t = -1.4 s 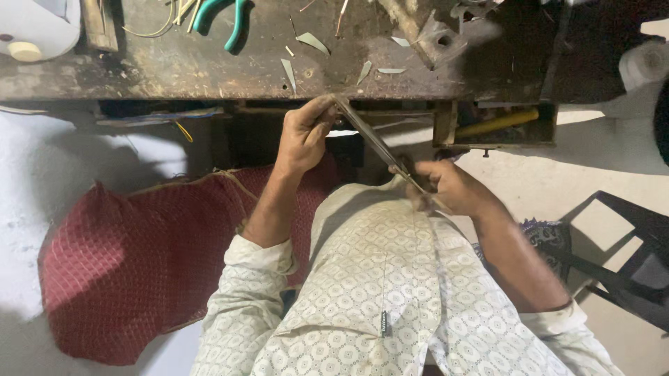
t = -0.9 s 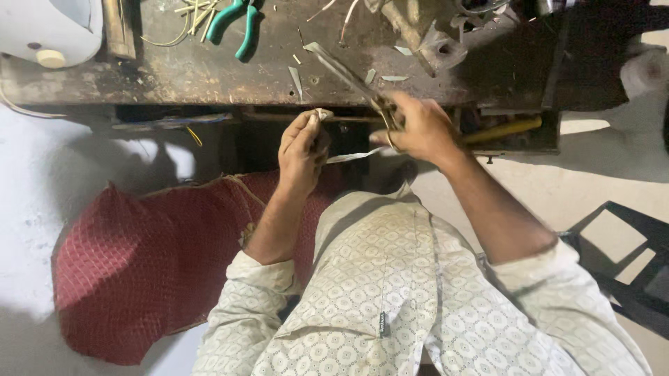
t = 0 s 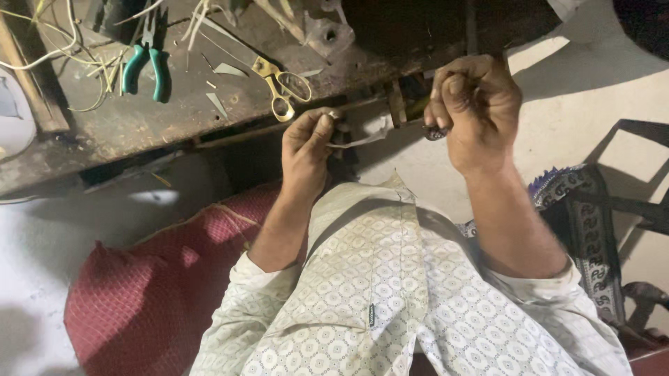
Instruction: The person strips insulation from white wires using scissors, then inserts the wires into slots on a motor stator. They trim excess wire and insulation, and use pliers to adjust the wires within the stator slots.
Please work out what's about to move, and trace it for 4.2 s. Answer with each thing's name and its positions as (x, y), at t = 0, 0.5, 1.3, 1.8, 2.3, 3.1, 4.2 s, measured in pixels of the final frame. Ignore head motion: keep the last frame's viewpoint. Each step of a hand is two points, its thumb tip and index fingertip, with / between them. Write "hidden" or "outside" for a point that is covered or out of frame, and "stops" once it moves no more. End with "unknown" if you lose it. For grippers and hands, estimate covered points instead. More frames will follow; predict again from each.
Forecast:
thin wire with white insulation strip: (359, 141) (408, 144) (435, 159) (436, 165) (435, 169) (434, 169) (453, 166)
left hand: (328, 120)/(336, 117) (398, 149)/(399, 141) (426, 170)/(429, 161) (427, 176)/(431, 166) (422, 174)/(425, 168) (418, 180)/(424, 173) (417, 146)/(409, 116)
right hand: (440, 87)/(431, 89) (419, 148)/(430, 137) (436, 168)/(460, 161) (431, 177)/(442, 173) (429, 183)/(442, 180) (438, 187)/(439, 188) (476, 164)/(478, 162)

